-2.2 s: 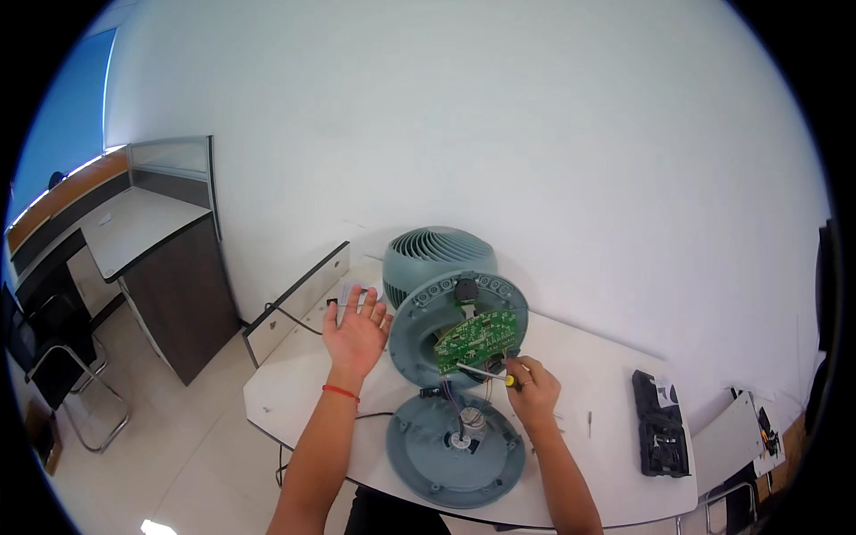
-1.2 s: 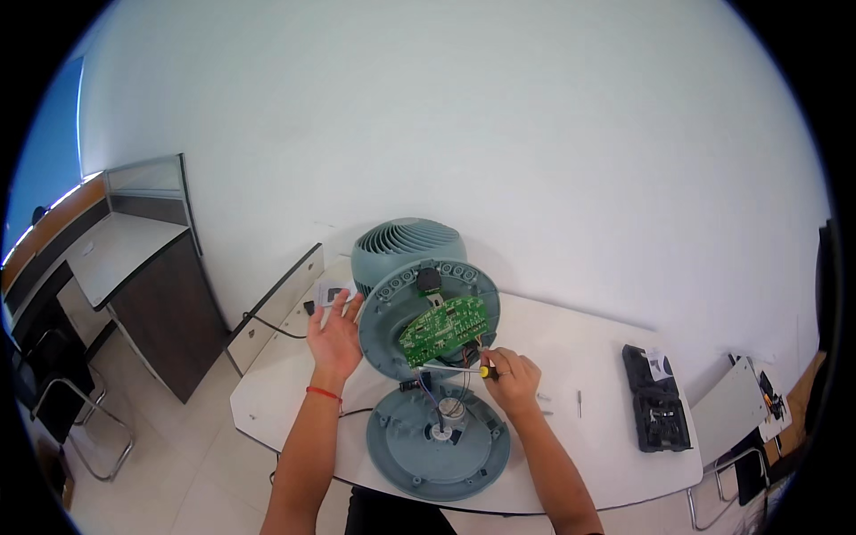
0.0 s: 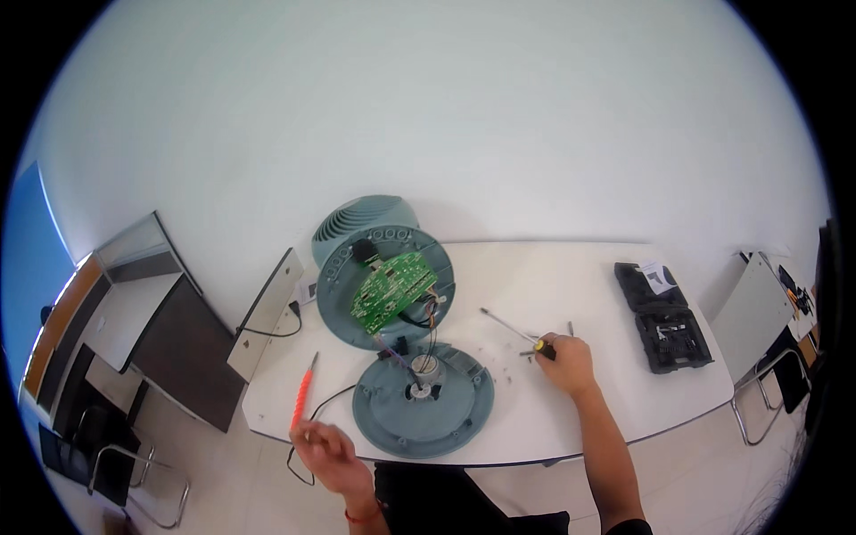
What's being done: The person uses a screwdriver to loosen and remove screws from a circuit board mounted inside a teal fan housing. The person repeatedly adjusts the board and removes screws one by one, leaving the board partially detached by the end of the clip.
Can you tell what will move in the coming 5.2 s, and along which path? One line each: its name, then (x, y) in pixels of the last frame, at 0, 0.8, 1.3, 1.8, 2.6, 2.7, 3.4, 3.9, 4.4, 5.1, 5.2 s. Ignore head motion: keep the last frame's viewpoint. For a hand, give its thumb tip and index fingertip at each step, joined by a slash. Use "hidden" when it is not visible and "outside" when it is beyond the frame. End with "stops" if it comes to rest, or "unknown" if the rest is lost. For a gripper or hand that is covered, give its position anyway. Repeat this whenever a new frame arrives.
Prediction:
black and yellow screwdriver: (532, 341) (522, 356) (515, 353) (514, 351) (530, 341) (532, 341) (555, 334) (572, 331) (580, 327) (582, 350) (583, 350)
black T-shaped plastic piece: (400, 345) (400, 345) hidden hidden (347, 419) (345, 411) hidden hidden (528, 355) (535, 361) (535, 361)
black curved plastic clip: (384, 353) (384, 353) hidden hidden hidden hidden hidden (515, 435) (526, 414) (540, 387) (540, 387)
left hand: (309, 438)/(317, 427) (374, 367)/(375, 349) (385, 364)/(415, 339) (372, 368)/(378, 353) (345, 399)/(342, 388) (346, 418)/(342, 404) (337, 411)/(334, 408) (511, 442)/(507, 431) (548, 385)/(544, 372) outside outside
right hand: (538, 353)/(542, 345) (523, 363)/(526, 357) (520, 358)/(525, 354) (518, 357)/(523, 352) (533, 347)/(537, 342) (534, 347)/(539, 342) (550, 333)/(554, 326) (564, 326)/(567, 325) (572, 323)/(572, 324) (564, 345)/(562, 345) (563, 348)/(562, 347)

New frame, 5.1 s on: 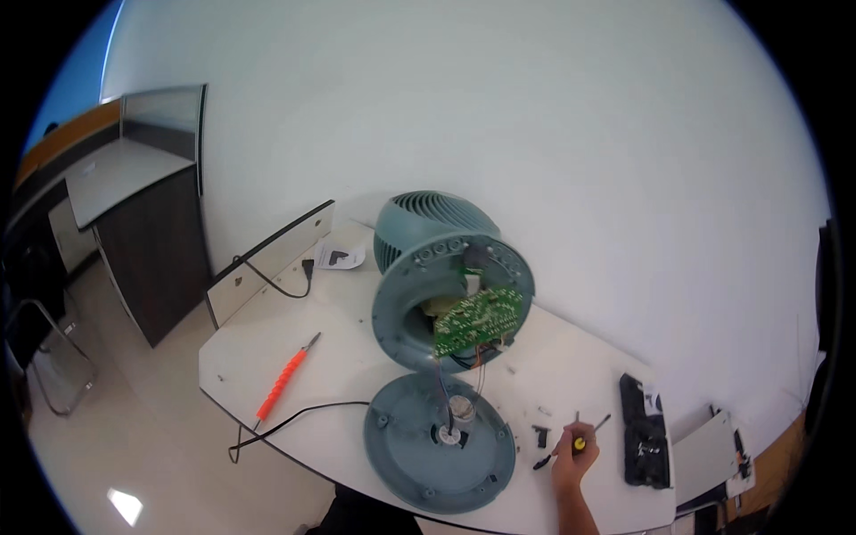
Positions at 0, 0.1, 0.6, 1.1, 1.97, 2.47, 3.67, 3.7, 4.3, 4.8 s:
black and yellow screwdriver: (582, 440) (584, 441) (603, 456) (615, 454) (572, 317) (571, 312) (574, 307) (570, 306) (570, 304) (574, 300)
left hand: outside outside outside (342, 515)/(333, 518) (337, 515)/(329, 516) (348, 527)/(338, 527) (452, 257)/(468, 224) (459, 261)/(474, 225) (471, 265)/(464, 242) (469, 265)/(466, 243)
right hand: (566, 429)/(565, 429) (565, 432)/(565, 431) (583, 443)/(585, 442) (597, 440)/(599, 441) (542, 323)/(544, 304) (541, 320)/(535, 308) (592, 357)/(598, 325) (590, 355)/(595, 324) (586, 350)/(591, 319) (589, 344)/(593, 317)

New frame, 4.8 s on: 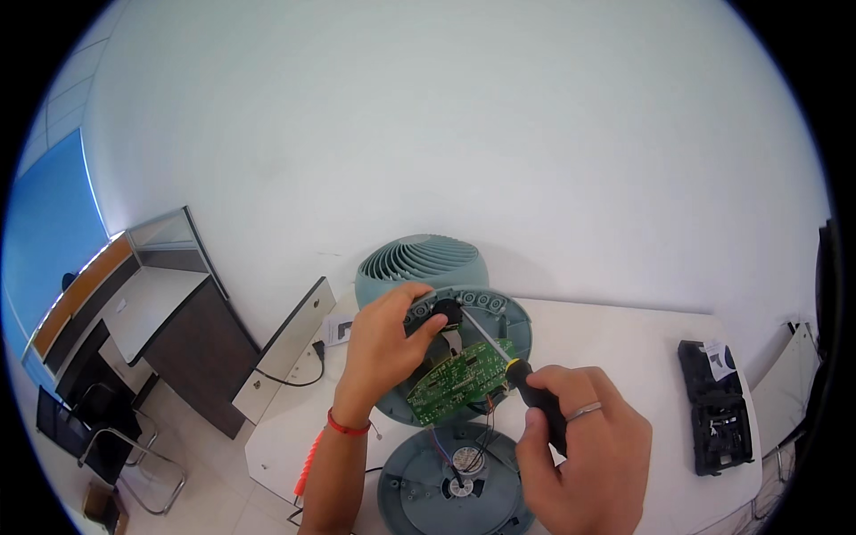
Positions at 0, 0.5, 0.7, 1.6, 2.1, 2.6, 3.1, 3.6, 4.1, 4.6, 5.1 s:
right hand: (543, 415)/(541, 382) (542, 411)/(541, 382) (543, 413)/(540, 385) (541, 412)/(540, 388) (541, 408)/(538, 385) (539, 406)/(540, 381) (538, 405)/(538, 393) (548, 404)/(549, 397) (551, 402)/(549, 398) (547, 407)/(545, 401) (540, 406)/(541, 394)

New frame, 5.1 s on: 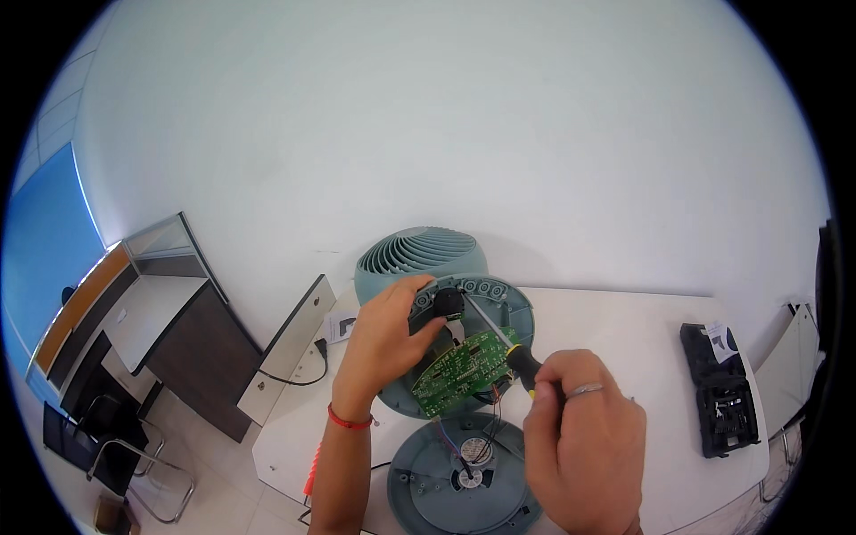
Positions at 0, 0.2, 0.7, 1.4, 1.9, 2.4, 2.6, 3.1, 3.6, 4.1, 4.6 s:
black and yellow screwdriver: (514, 350) (509, 354) (502, 348) (509, 352) (470, 381) (455, 383) (460, 381) (491, 359) (507, 344) (513, 341) (518, 333)
right hand: (544, 391)/(545, 379) (529, 404)/(531, 383) (527, 398)/(525, 368) (532, 412)/(537, 378) (460, 455)/(465, 423) (430, 447)/(442, 439) (436, 443)/(447, 424) (483, 434)/(501, 386) (513, 407)/(547, 370) (537, 380)/(567, 359) (560, 369)/(586, 331)

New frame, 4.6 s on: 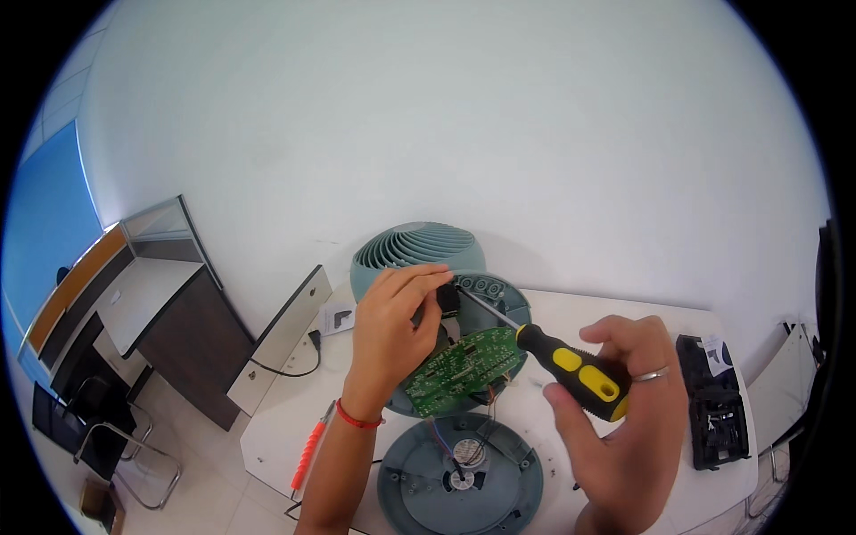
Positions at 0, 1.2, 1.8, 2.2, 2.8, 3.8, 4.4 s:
black and yellow screwdriver: (527, 334) (518, 346) (522, 338) (522, 341) (514, 347) stops
left hand: (431, 291)/(449, 276) (438, 296)/(453, 280) (436, 292)/(446, 284) (436, 291)/(445, 279) (434, 292)/(441, 271) (431, 291)/(438, 269) (457, 319)/(478, 283)
right hand: (568, 374)/(598, 336) (538, 387)/(570, 325) (544, 396)/(559, 351) (539, 383)/(573, 327) (533, 400)/(554, 358) (523, 396)/(549, 347) (526, 392)/(566, 332)

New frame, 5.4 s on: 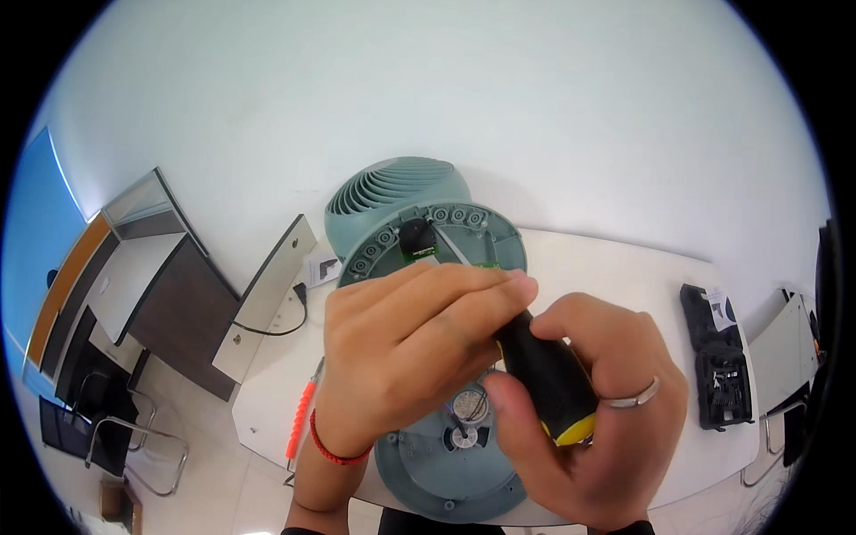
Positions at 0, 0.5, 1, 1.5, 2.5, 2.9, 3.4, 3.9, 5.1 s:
black and yellow screwdriver: (512, 324) (518, 324) (508, 333) (507, 325) (495, 328) (476, 321) (471, 326) (480, 321) (489, 317)
left hand: (487, 321)/(518, 285) (496, 330)/(521, 298) (480, 332)/(508, 296) (497, 334)/(502, 299) (484, 308)/(492, 291) (489, 308)/(491, 278) (506, 310)/(487, 292) (503, 308)/(495, 289) (501, 310)/(495, 275)
right hand: (501, 377)/(541, 324) (497, 374)/(557, 275) (488, 382)/(531, 290) (492, 389)/(521, 298) (503, 375)/(525, 349) (528, 381)/(512, 370) (474, 414)/(493, 406) (508, 385)/(507, 382) (490, 416)/(519, 342)

